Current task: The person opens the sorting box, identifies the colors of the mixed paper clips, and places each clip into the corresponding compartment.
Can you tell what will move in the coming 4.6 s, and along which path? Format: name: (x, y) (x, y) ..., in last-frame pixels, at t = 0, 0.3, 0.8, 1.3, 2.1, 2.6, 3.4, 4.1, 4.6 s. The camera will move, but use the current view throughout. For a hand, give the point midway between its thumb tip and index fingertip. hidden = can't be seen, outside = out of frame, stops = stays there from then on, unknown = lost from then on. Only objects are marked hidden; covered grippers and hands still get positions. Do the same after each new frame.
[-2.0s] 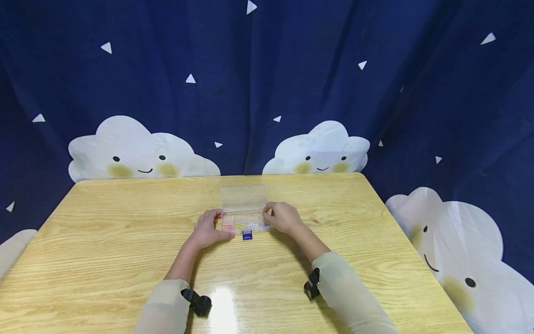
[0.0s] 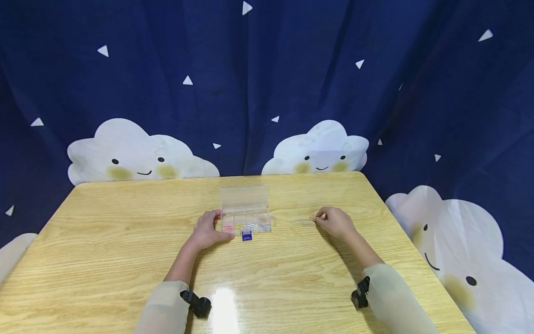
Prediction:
red-orange paper clip: (313, 219) (313, 219) (313, 219) (312, 220) (309, 218) (305, 215) (295, 211) (284, 209) (276, 209)
right hand: (318, 219) (318, 221) (317, 222) (317, 221) (313, 218) (308, 215) (300, 211) (288, 209) (281, 210)

